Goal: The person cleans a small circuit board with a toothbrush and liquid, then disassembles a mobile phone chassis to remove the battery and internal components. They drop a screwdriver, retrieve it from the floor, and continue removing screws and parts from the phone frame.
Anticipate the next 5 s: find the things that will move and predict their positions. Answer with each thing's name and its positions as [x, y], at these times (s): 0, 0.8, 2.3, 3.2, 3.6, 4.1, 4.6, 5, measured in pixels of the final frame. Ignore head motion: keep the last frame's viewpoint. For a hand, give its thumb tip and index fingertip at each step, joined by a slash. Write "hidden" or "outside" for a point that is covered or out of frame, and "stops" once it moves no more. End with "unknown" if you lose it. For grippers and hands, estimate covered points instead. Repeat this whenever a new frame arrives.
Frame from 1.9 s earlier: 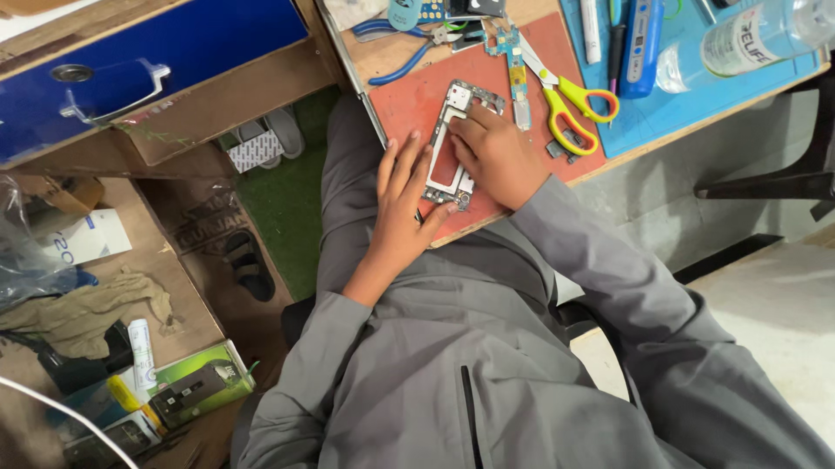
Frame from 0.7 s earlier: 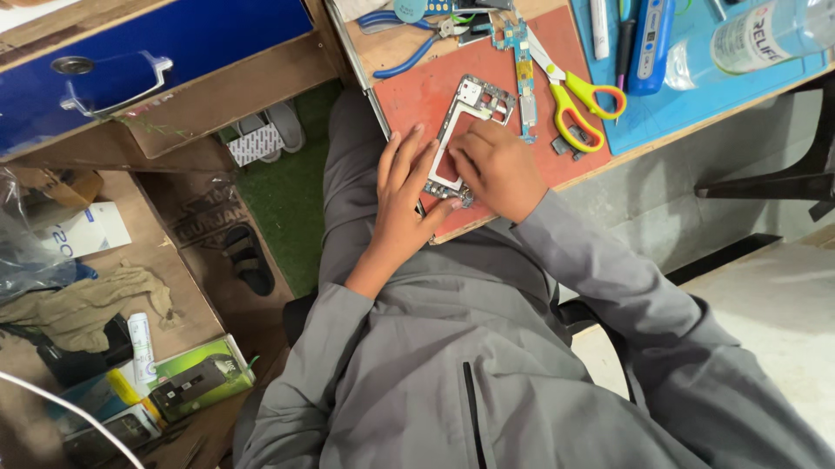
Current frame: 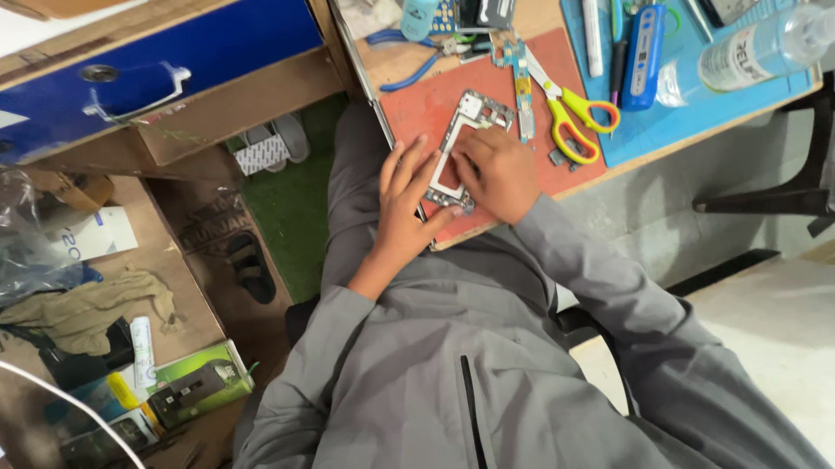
small thin metal blade tool: hidden hidden hidden hidden [507, 171] [507, 160] [490, 165] [477, 169]
left hand: [453, 211]/[439, 154] [455, 211]/[440, 154] [461, 216]/[442, 160] [455, 215]/[436, 157] [440, 195]/[434, 150] [462, 195]/[440, 147] stops
right hand: [453, 171]/[453, 163] [453, 177]/[452, 171] [467, 160]/[466, 151] [472, 182]/[467, 172] [506, 175]/[505, 171] [504, 162]/[502, 155] [489, 166]/[489, 156] [482, 184]/[479, 172]

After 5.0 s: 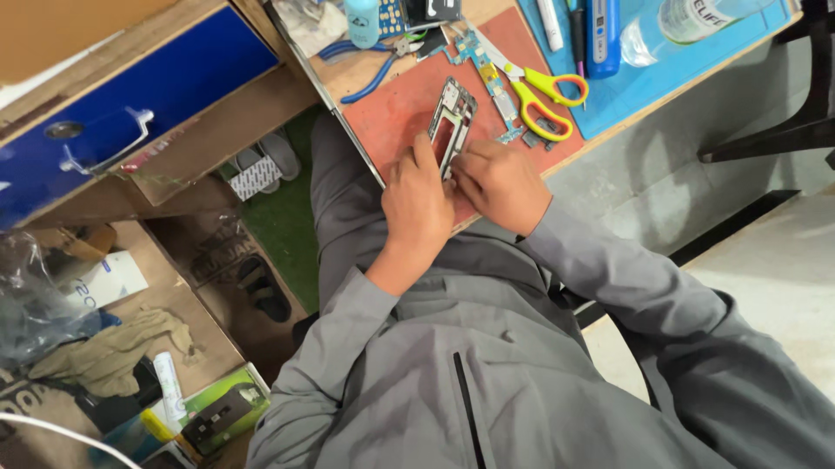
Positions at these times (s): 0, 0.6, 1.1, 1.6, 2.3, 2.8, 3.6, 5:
silver phone chassis frame: [449, 130] [453, 140] [462, 132] [466, 134] [451, 160] [448, 155] [444, 158] [440, 155]
small thin metal blade tool: [458, 155] [501, 146] [542, 137] [564, 143] [434, 178] hidden hidden hidden
left hand: [445, 183]/[421, 136] [452, 186]/[423, 133] [462, 190]/[450, 190] [428, 150]/[464, 83] [430, 211]/[397, 155] [425, 206]/[394, 155] [429, 209]/[395, 164] [428, 208]/[393, 163]
right hand: [466, 168]/[460, 158] [477, 158]/[475, 149] [543, 138]/[544, 131] [562, 140]/[562, 139] [439, 177]/[439, 172] [437, 173]/[439, 167] [458, 148]/[461, 150] [442, 161]/[443, 159]

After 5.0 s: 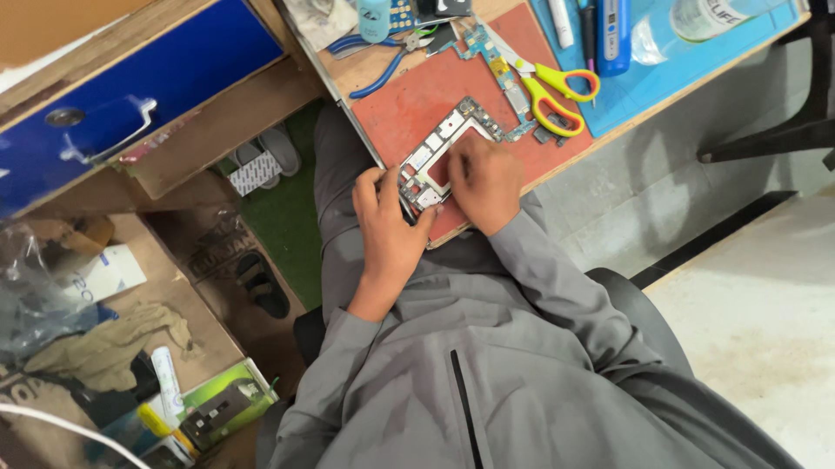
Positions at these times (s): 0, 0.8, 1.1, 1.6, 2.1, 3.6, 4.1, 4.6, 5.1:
silver phone chassis frame: [446, 158] [446, 154] [448, 153] [446, 151] [451, 152] [437, 145] stops
left hand: [435, 210]/[400, 166] [440, 208]/[400, 164] [442, 211]/[403, 165] [441, 209]/[401, 165] [441, 206]/[405, 161] [428, 201]/[401, 148] stops
right hand: [449, 164]/[450, 162] [461, 142]/[463, 139] [471, 132]/[474, 132] [453, 151]/[456, 149] [442, 170]/[441, 167] [439, 171]/[440, 174] [437, 168]/[432, 168] [430, 169]/[423, 164] [430, 166]/[423, 163]

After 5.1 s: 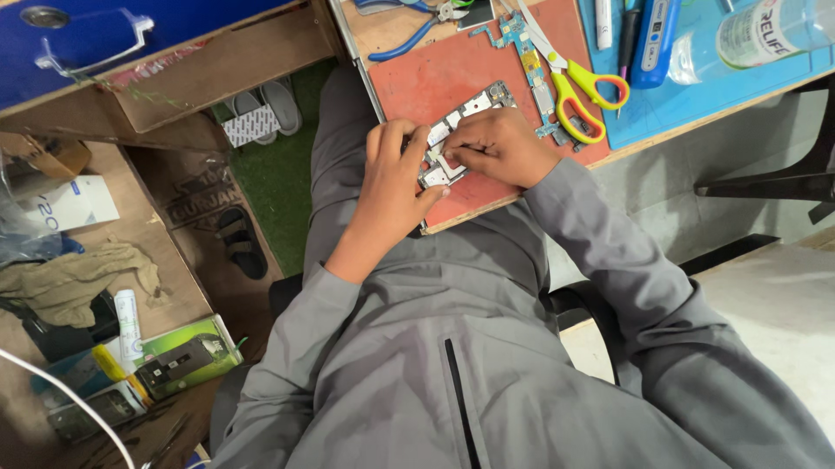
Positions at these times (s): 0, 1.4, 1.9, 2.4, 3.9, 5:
silver phone chassis frame: [466, 138] [459, 138] [460, 140] [463, 140] [455, 110] [463, 124]
small thin metal blade tool: [451, 150] [449, 158] hidden hidden [445, 168] [526, 146]
left hand: [443, 193]/[431, 131] [439, 194]/[425, 133] [438, 195]/[426, 133] [440, 194]/[427, 131] [435, 180]/[411, 133] [472, 191]/[449, 122]
right hand: [456, 159]/[450, 154] [455, 163]/[448, 161] [461, 172]/[450, 168] [462, 167]/[453, 162] [453, 176]/[445, 164] [527, 151]/[526, 139]

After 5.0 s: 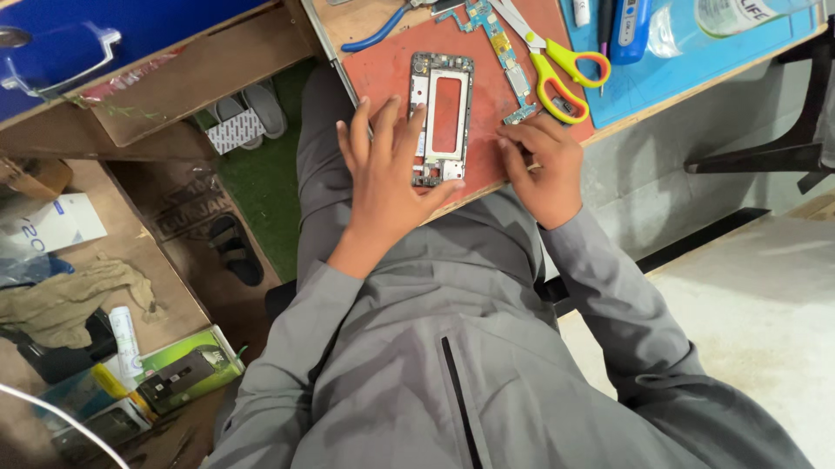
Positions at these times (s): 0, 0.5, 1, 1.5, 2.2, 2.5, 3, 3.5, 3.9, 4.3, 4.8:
small thin metal blade tool: [505, 137] [482, 153] [479, 152] [476, 154] [449, 94] hidden hidden hidden hidden hidden hidden
left hand: [454, 186]/[425, 118] [466, 189]/[447, 116] [463, 187]/[447, 117] [463, 189]/[446, 117] [468, 190]/[424, 105] [468, 188]/[422, 103] [468, 187]/[420, 104] [469, 189]/[424, 106] [471, 191]/[424, 107] [474, 188]/[428, 102] [475, 190]/[432, 102]
right hand: [507, 142]/[504, 129] [487, 158]/[484, 148] [484, 168]/[482, 154] [481, 171]/[479, 159] [454, 93]/[451, 84] [453, 108]/[447, 99] [456, 110]/[451, 103] [456, 116]/[451, 108] [455, 125]/[453, 118] [457, 150]/[454, 145] [464, 116]/[464, 111]

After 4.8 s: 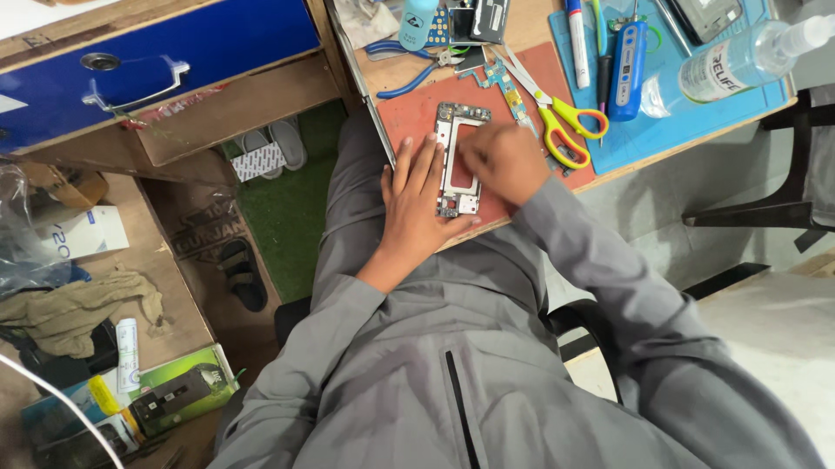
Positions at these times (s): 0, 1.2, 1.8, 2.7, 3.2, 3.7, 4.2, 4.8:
silver phone chassis frame: [459, 160] [449, 159] [447, 156] [457, 164] [439, 156] [427, 177] [361, 184] [411, 166]
left hand: [475, 222]/[439, 147] [482, 213]/[434, 155] [479, 212]/[430, 151] [454, 223]/[432, 163] [404, 188]/[413, 194] [384, 195]/[392, 198] [378, 201]/[385, 198] [364, 181]/[370, 182]
right hand: [466, 158]/[466, 155] [483, 161]/[481, 162] [485, 173]/[480, 170] [543, 181]/[543, 175] [541, 188]/[542, 181] stops

